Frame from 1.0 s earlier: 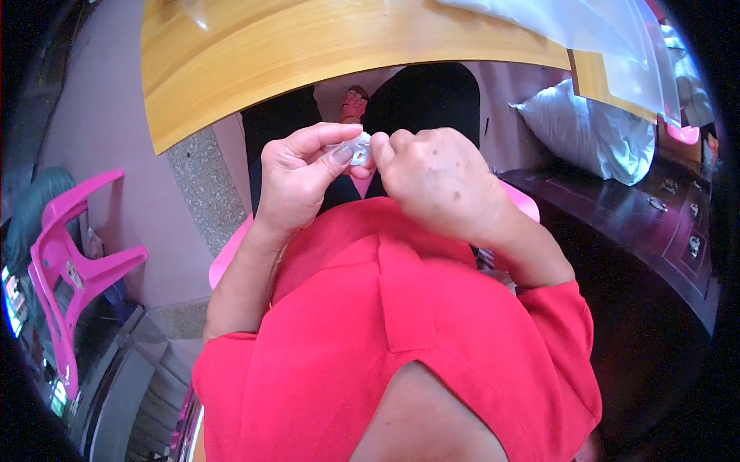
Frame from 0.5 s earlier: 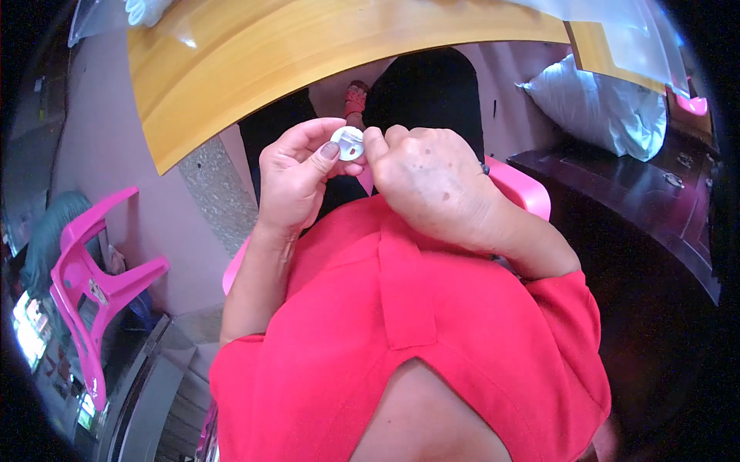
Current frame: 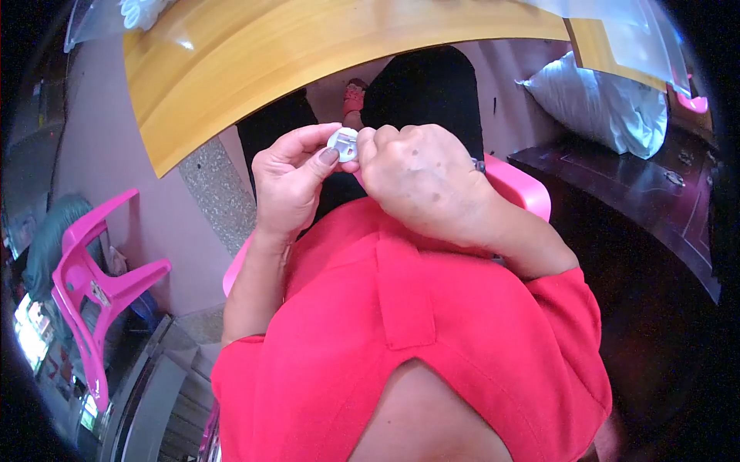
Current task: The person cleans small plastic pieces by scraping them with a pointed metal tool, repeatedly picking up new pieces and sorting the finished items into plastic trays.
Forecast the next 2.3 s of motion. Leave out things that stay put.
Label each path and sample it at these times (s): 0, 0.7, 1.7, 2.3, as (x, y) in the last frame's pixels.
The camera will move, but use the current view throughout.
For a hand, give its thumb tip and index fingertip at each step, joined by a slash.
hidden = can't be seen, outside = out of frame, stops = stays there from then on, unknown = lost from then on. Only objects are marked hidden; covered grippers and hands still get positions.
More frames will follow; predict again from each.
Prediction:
small round white plastic piece: (343, 144) (338, 135) (341, 144) (357, 163)
left hand: (335, 151)/(338, 127) (334, 147)/(332, 115) (344, 155)/(342, 128) (361, 162)/(367, 145)
right hand: (373, 163)/(384, 151) (371, 160)/(376, 150) (385, 173)/(377, 153) (398, 185)/(393, 162)

